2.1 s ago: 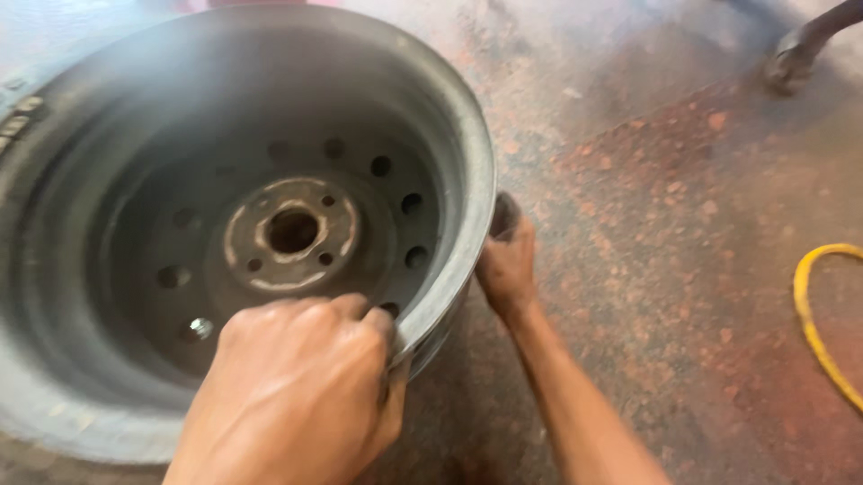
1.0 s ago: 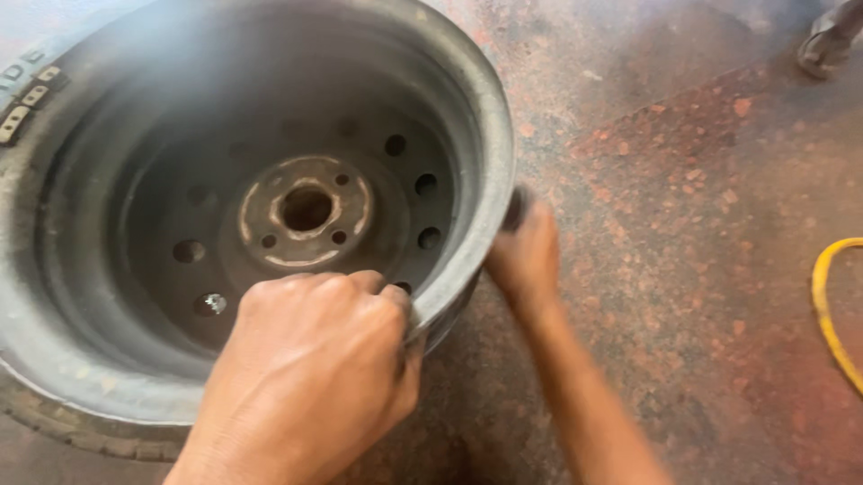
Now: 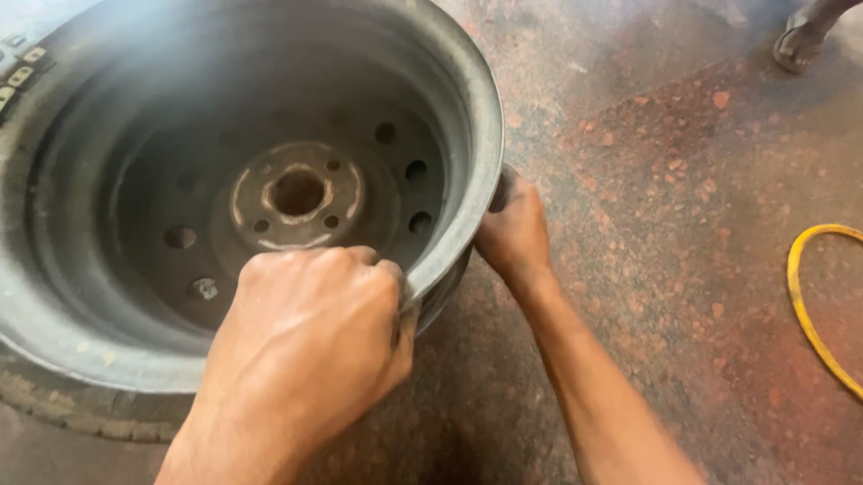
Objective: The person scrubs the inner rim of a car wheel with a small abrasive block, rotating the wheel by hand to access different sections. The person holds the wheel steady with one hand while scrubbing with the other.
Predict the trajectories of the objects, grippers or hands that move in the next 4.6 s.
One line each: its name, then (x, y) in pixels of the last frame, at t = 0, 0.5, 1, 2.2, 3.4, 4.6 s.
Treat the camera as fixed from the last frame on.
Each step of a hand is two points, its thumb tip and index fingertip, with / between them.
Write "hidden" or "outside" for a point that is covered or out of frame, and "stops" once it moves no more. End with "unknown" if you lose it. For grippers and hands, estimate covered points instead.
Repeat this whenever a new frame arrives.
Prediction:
gray steel wheel rim: (267, 193) (255, 205) (269, 197) (265, 213) (269, 185) (258, 189)
small dark abrasive block: (503, 189) (478, 279) (500, 228) (483, 283) (516, 219) (487, 178)
left hand: (394, 307)/(360, 330) (387, 323)/(359, 328) (397, 314)/(362, 331) (388, 346)/(353, 339) (349, 304)/(323, 290) (430, 302)/(368, 309)
right hand: (464, 209)/(479, 197) (453, 246)/(462, 243) (467, 216)/(468, 228) (452, 279)/(452, 278) (497, 217)/(487, 195) (469, 209)/(465, 200)

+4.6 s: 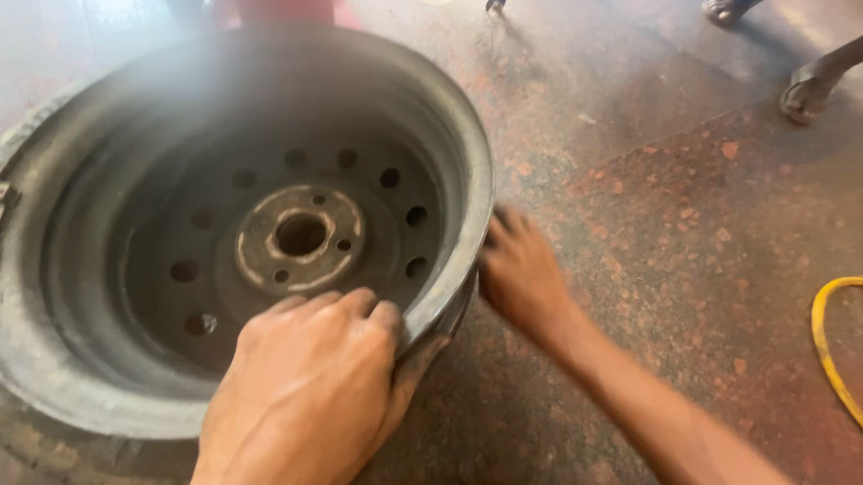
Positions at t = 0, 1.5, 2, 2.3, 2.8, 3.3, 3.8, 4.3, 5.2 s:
gray steel wheel rim: (270, 233) (258, 241) (261, 243) (255, 240) (255, 242) (270, 241) (263, 253) (263, 239) (274, 241)
small dark abrasive block: (494, 224) (484, 253) (495, 263) (494, 266) (492, 272) (490, 264) (465, 300) (469, 295) (475, 286)
left hand: (428, 348)/(367, 352) (425, 357)/(364, 357) (434, 355)/(371, 354) (417, 357)/(368, 352) (414, 369)/(371, 363) (434, 358)/(371, 357) (424, 366)/(361, 362) (422, 354)/(366, 353) (413, 356)/(360, 354)
right hand: (475, 254)/(472, 244) (469, 287)/(460, 263) (484, 296)/(466, 261) (496, 270)/(480, 251) (485, 294)/(465, 273) (478, 279)/(457, 256) (471, 308)/(447, 279) (475, 250)/(462, 244) (471, 305)/(460, 268)

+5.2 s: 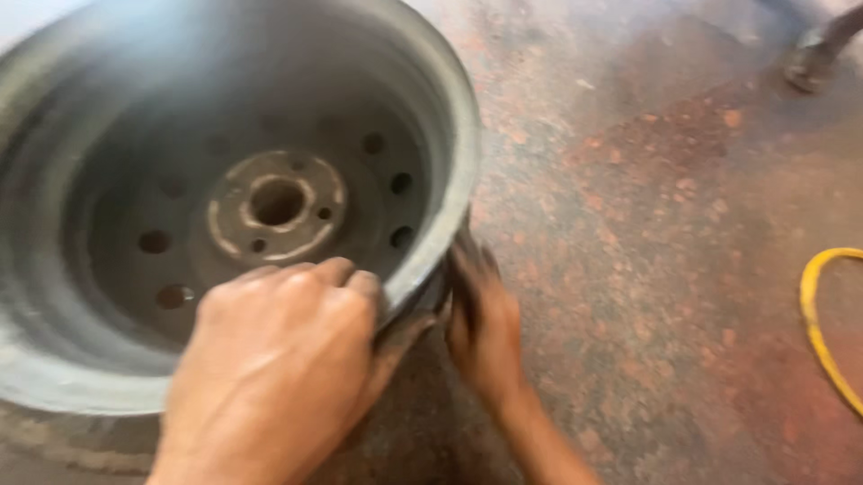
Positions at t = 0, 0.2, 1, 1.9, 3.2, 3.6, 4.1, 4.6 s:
gray steel wheel rim: (247, 201) (238, 216) (225, 203) (220, 199) (227, 202) (221, 198) (242, 201) (222, 195)
small dark abrasive block: (464, 259) (467, 248) (480, 209) (459, 278) (496, 218) (494, 173) (496, 216) (477, 278)
left hand: (396, 328)/(340, 325) (398, 333)/(333, 333) (405, 328)/(347, 325) (382, 336)/(354, 328) (351, 357)/(255, 347) (372, 347)/(282, 339) (370, 336)/(287, 332) (361, 342)/(285, 354)
right hand: (458, 278)/(448, 239) (445, 310)/(436, 271) (471, 241)/(447, 228) (458, 295)/(440, 260) (480, 222)/(471, 200) (455, 167)/(457, 177) (464, 223)/(470, 223) (443, 261)/(452, 254)

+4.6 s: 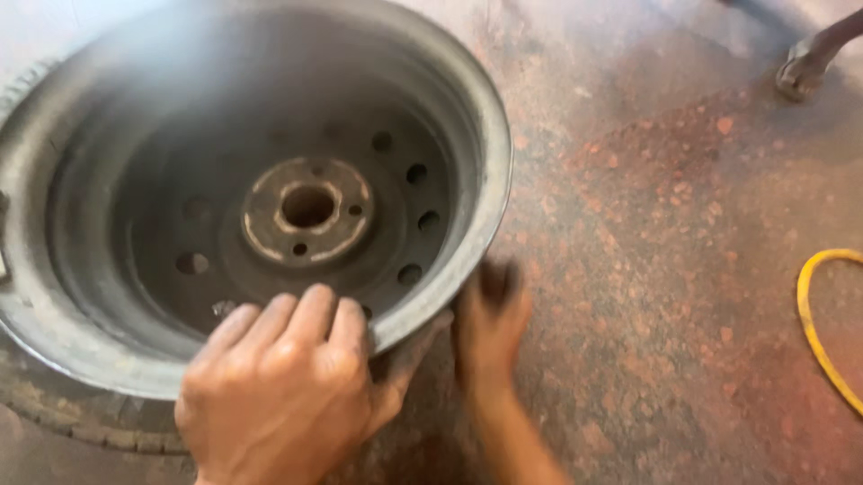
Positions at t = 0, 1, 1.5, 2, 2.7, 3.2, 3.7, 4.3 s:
gray steel wheel rim: (276, 203) (302, 201) (302, 197) (302, 203) (288, 199) (289, 215) (270, 215) (280, 219)
small dark abrasive block: (496, 279) (502, 286) (516, 200) (505, 274) (507, 232) (515, 192) (517, 197) hidden
left hand: (401, 337)/(334, 347) (409, 350)/(331, 337) (374, 377)/(315, 343) (372, 352)/(331, 322) (394, 328)/(332, 349) (412, 324)/(333, 345) (424, 320)/(334, 341) (416, 332)/(346, 356)
right hand: (465, 263)/(471, 256) (472, 275)/(470, 256) (485, 216)/(473, 205) (471, 237)/(482, 236) (461, 220)/(474, 204) (471, 198)/(477, 165) (508, 229)/(497, 229) (514, 251)/(493, 239)

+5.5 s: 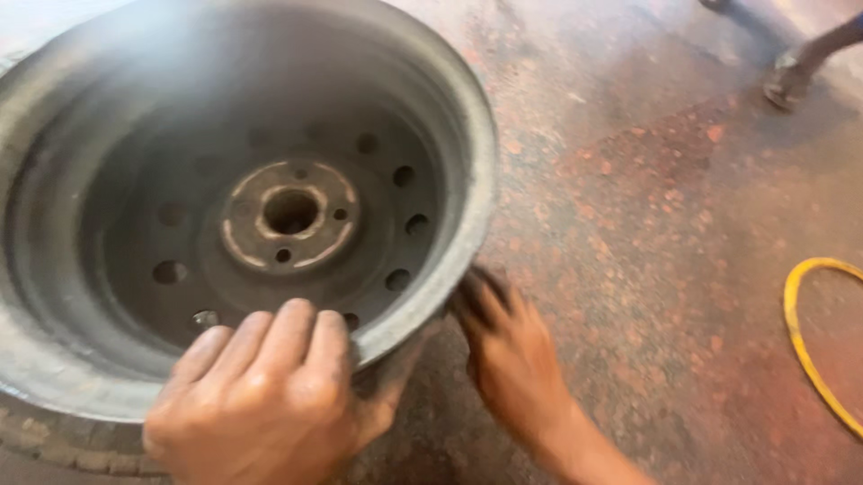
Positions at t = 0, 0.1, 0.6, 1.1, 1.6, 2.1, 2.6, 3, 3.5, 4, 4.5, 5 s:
gray steel wheel rim: (260, 210) (261, 218) (254, 214) (261, 216) (255, 211) (256, 215) (250, 219) (264, 207) (265, 213) (255, 213) (279, 198) (260, 216)
small dark abrasive block: (475, 286) (490, 258) (487, 276) (501, 237) (471, 308) (494, 253) (499, 256) (500, 251) (486, 229) (467, 290) (491, 235) (481, 264)
left hand: (382, 336)/(313, 370) (409, 332)/(315, 357) (396, 325)/(329, 346) (411, 336)/(326, 348) (386, 338)/(321, 360) (415, 334)/(318, 360) (377, 364)/(326, 369) (307, 372)/(234, 355) (375, 336)/(308, 345) (365, 340)/(302, 358) (362, 342)/(301, 356) (365, 330)/(303, 357)
right hand: (480, 318)/(444, 283) (490, 291)/(457, 262) (473, 306)/(454, 274) (478, 273)/(466, 244) (457, 317)/(438, 293) (455, 287)/(446, 255) (484, 267)/(459, 253) (494, 284)/(470, 252) (470, 277)/(450, 241) (451, 313)/(433, 279) (471, 254)/(459, 222) (467, 295)/(450, 258)

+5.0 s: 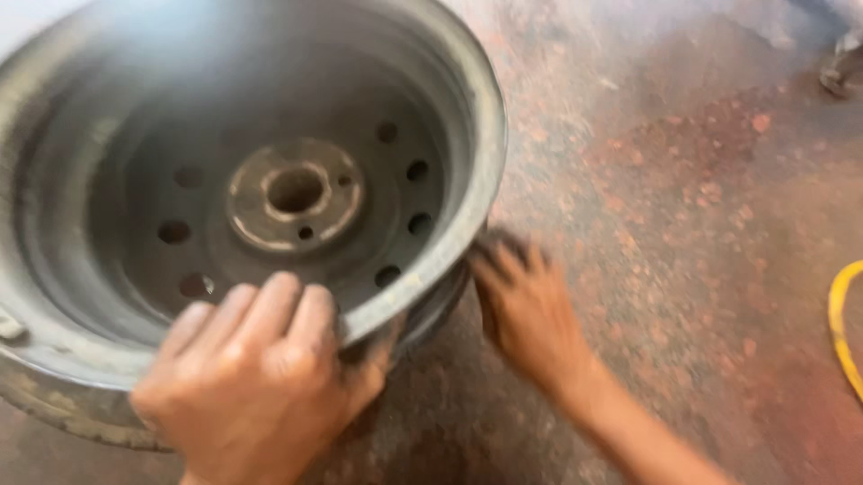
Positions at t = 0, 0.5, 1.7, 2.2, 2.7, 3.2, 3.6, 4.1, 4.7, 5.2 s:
gray steel wheel rim: (264, 189) (250, 189) (271, 194) (254, 183) (251, 189) (267, 172) (272, 178) (272, 183) (293, 188) (270, 183)
small dark abrasive block: (496, 249) (508, 230) (491, 256) (489, 262) (509, 214) (514, 270) (509, 252) (511, 230) (528, 218) (497, 265)
left hand: (369, 310)/(304, 334) (402, 297)/(319, 327) (371, 324)/(311, 337) (395, 299)/(322, 324) (385, 318)/(322, 326) (369, 328)/(304, 324) (372, 323)/(303, 322) (348, 337)/(294, 341) (341, 375)/(300, 318) (348, 359)/(293, 313)
right hand: (481, 280)/(464, 242) (500, 277)/(475, 242) (477, 262)/(471, 235) (475, 271)/(465, 246) (482, 218)/(469, 194) (519, 267)/(515, 251) (480, 228)/(493, 233) (468, 226)/(479, 223) (482, 224)/(482, 222) (462, 222)/(469, 200)

